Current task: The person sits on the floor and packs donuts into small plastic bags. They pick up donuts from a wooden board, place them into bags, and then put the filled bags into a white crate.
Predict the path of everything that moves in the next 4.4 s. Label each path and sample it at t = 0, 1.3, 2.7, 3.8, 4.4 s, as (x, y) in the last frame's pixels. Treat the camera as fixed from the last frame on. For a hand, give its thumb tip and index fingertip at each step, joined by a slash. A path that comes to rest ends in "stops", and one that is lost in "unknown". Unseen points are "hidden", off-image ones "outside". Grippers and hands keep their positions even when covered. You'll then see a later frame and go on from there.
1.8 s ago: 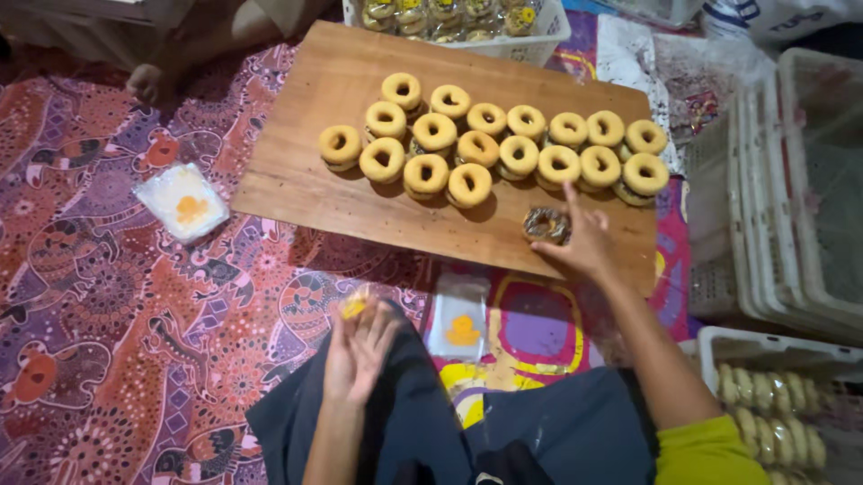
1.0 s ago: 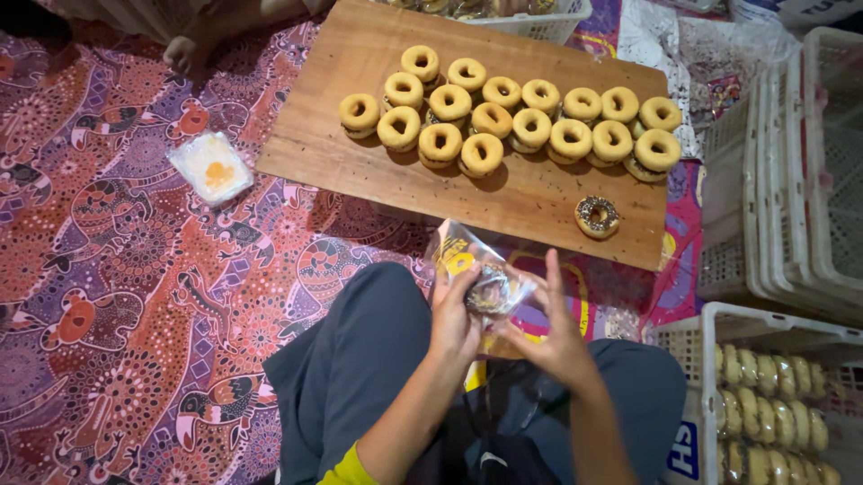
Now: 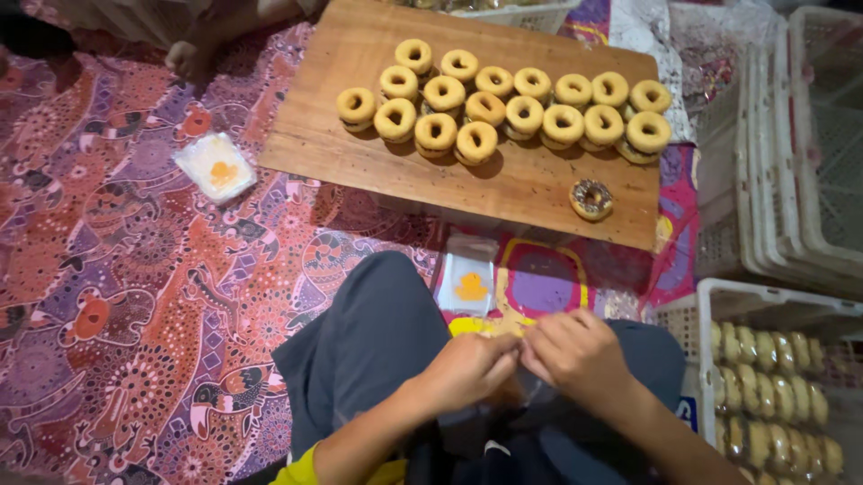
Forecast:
chocolate sprinkle donut: (507, 388) (475, 387) (535, 284) stops
chocolate sprinkle donut: (591, 199) (591, 199) (591, 199) (597, 205) (509, 286)
clear plastic bag with yellow logo: (507, 375) (472, 375) (535, 284) stops
clear plastic bag with yellow logo: hidden hidden (474, 293) (467, 257) (494, 271)
left hand: (507, 355)/(511, 353) (464, 318)/(490, 310) (467, 314)/(459, 261) (446, 253)/(473, 250) (495, 272)/(499, 261)
right hand: (533, 341)/(539, 331) (467, 385)/(470, 373) (486, 268)/(488, 268) (580, 224)/(642, 180) (513, 313)/(580, 255)

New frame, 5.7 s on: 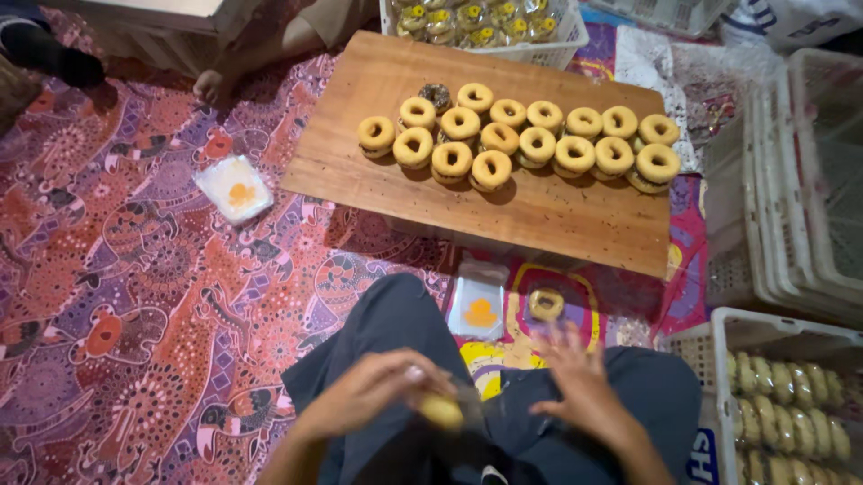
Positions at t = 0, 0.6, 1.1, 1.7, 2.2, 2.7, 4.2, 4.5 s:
chocolate sprinkle donut: (440, 410) (436, 375) (392, 361) (542, 305) (552, 308) stops
chocolate sprinkle donut: (491, 168) (491, 168) (491, 168) (491, 168) (491, 168) (491, 168) (510, 325) (513, 378)
clear plastic bag with yellow logo: (445, 407) (431, 367) (390, 358) (542, 304) (551, 308) stops
clear plastic bag with yellow logo: hidden hidden hidden hidden (477, 314) (402, 284) (507, 323) (513, 366)
left hand: (422, 374)/(443, 379) (410, 339)/(418, 331) (376, 385)/(373, 380) (470, 313)/(461, 284) (467, 299)/(453, 259) (376, 273)/(400, 264) (519, 345)/(508, 303) (510, 349)/(512, 331)
right hand: (537, 412)/(537, 334) (462, 344)/(444, 341) (421, 362)/(423, 365) (533, 298)/(541, 287) (467, 285)/(470, 288) (482, 205)/(493, 191) (537, 320)/(536, 310) (536, 327)/(525, 334)

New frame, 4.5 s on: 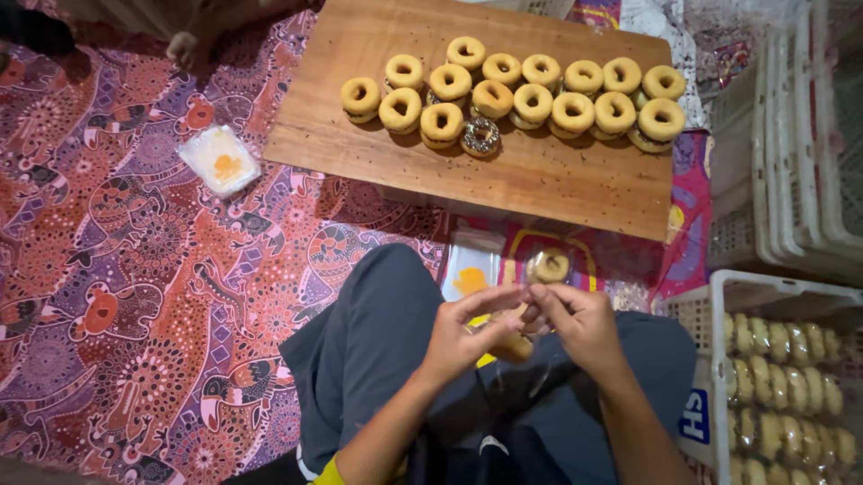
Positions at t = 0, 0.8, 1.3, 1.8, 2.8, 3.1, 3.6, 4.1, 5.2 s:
chocolate sprinkle donut: (508, 342) (467, 387) (476, 349) (477, 358) (478, 364) (458, 365) (434, 370) (415, 342) (416, 357)
clear plastic bag with yellow logo: (510, 331) (479, 391) (477, 341) (471, 351) (476, 358) (456, 356) (435, 364) (414, 329) (419, 349)
left hand: (507, 314)/(509, 296) (466, 356)/(483, 360) (442, 270)/(468, 254) (468, 320)/(469, 301) (378, 261)/(371, 244) (391, 347)/(384, 312) (415, 348)/(419, 330) (383, 319)/(396, 313) (393, 307)/(406, 306)
right hand: (534, 291)/(522, 298) (544, 373)/(546, 328) (478, 358)/(476, 324) (480, 363)/(474, 334) (474, 371)/(466, 349) (460, 373)/(453, 344) (451, 371)/(442, 351) (453, 289)/(439, 293) (471, 316)/(462, 310)

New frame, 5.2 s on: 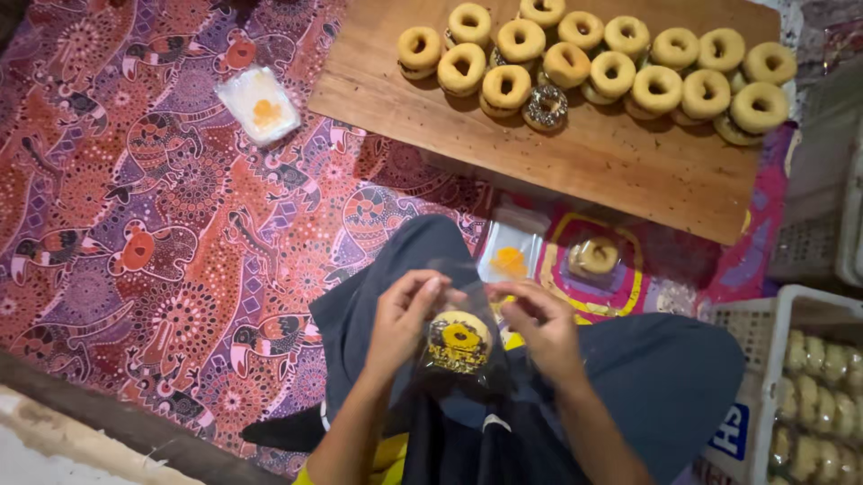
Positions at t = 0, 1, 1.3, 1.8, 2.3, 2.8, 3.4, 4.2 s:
chocolate sprinkle donut: (457, 341) (432, 258) (431, 274) (601, 248) (613, 261) stops
chocolate sprinkle donut: (545, 108) (545, 108) (545, 108) (545, 108) (545, 108) (545, 108) (531, 228) (573, 321)
clear plastic bag with yellow logo: (460, 331) (432, 259) (431, 275) (601, 248) (610, 263) stops
clear plastic bag with yellow logo: hidden hidden hidden hidden (513, 258) (467, 225) (470, 207) (565, 298)
left hand: (431, 280)/(445, 280) (409, 278)/(409, 273) (407, 289)/(409, 289) (508, 265)/(504, 241) (496, 268)/(499, 218) (432, 203)/(455, 199) (434, 194)/(459, 185) (571, 301)/(523, 229)
right hand: (513, 296)/(502, 288) (461, 272)/(456, 265) (460, 275)/(458, 284) (610, 249)/(626, 248) (497, 224)/(503, 225) (493, 259)/(493, 226) (524, 250)/(616, 188) (603, 281)/(602, 268)

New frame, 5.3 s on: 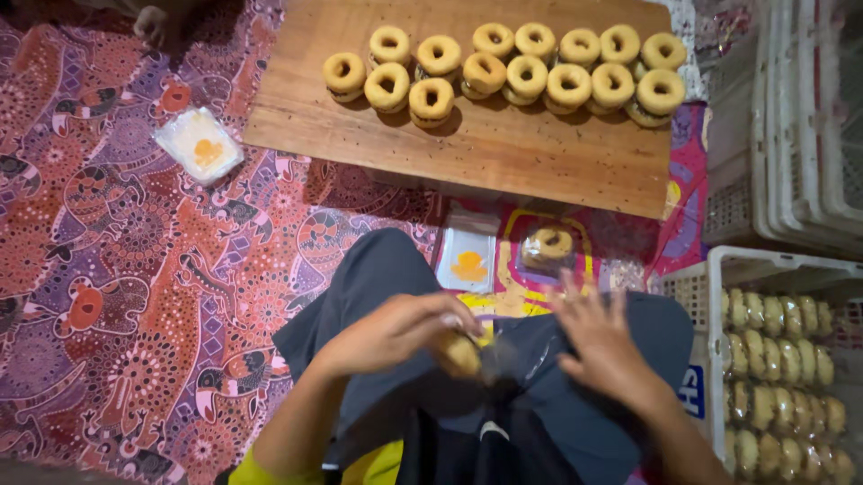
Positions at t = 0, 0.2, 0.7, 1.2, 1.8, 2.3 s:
chocolate sprinkle donut: (460, 354) (482, 371) (410, 263) (407, 299) (546, 246) (744, 318)
clear plastic bag with yellow logo: (468, 354) (478, 366) (408, 261) (407, 301) (548, 245) (744, 315)
left hand: (460, 325)/(478, 333) (492, 343)/(514, 342) (379, 257)/(381, 253) (387, 305)/(387, 306) (546, 246)/(523, 233) (563, 256)/(545, 244)
right hand: (564, 362)/(551, 286) (487, 394)/(474, 365) (437, 240)/(427, 244) (434, 293)/(433, 294) (568, 256)/(574, 248) (754, 342)/(780, 308)

